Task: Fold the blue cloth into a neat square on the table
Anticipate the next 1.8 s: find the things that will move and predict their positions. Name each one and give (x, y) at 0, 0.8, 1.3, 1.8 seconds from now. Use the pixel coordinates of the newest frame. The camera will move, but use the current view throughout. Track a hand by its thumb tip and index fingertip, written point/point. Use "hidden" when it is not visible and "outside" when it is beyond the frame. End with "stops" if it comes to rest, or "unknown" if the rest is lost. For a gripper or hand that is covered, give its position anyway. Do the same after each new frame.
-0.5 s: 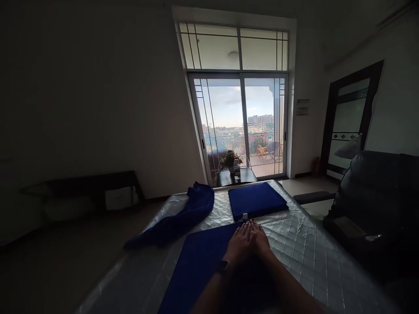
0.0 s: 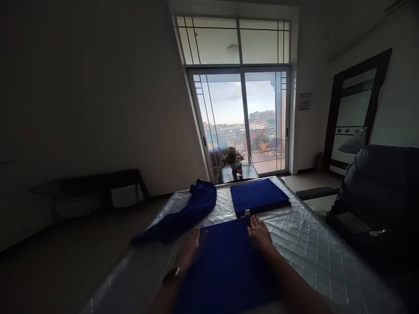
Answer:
left hand: (203, 236)/(197, 230) (203, 236)/(195, 231) (202, 235)/(198, 228) (245, 246)/(246, 234)
right hand: (248, 227)/(251, 218) (248, 233)/(251, 222) (247, 237)/(252, 225) (249, 238)/(252, 226)

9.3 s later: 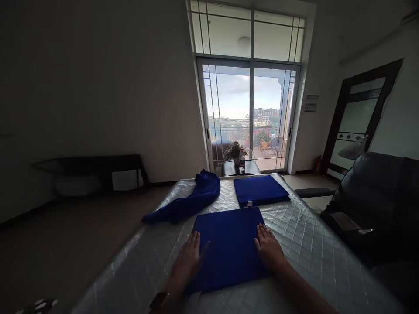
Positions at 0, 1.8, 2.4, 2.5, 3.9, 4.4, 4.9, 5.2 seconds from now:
right hand: (255, 239)/(257, 227) (250, 217)/(253, 209) stops

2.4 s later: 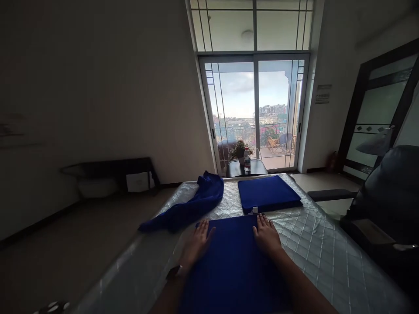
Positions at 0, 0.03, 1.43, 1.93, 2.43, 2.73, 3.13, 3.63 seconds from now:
left hand: (215, 230)/(210, 222) (211, 230)/(206, 223) (204, 231)/(200, 224) (249, 230)/(248, 220) (215, 232)/(214, 223) (210, 232)/(207, 224) stops

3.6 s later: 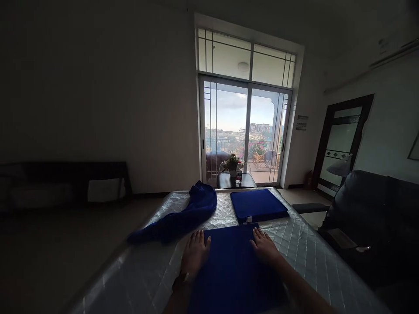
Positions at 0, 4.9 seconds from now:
left hand: (208, 239)/(203, 232) (201, 269)/(190, 258)
right hand: (251, 240)/(253, 230) (259, 260)/(258, 244)

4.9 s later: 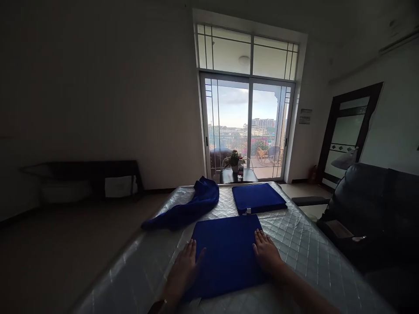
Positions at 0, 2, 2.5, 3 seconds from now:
right hand: (255, 244)/(255, 232) (258, 255)/(257, 241) (255, 259)/(256, 244) (256, 260)/(257, 245)

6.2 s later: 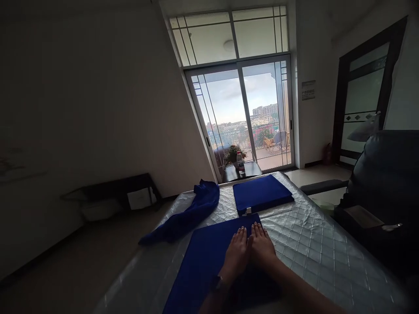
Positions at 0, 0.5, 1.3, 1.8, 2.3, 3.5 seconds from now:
left hand: (253, 241)/(250, 230) (197, 251)/(192, 243) (199, 252)/(190, 244) (199, 254)/(192, 244) (241, 232)/(241, 224) (203, 234)/(197, 228)
right hand: (249, 243)/(250, 227) (248, 239)/(253, 226) (246, 231)/(250, 220) (246, 227)/(251, 216) stops

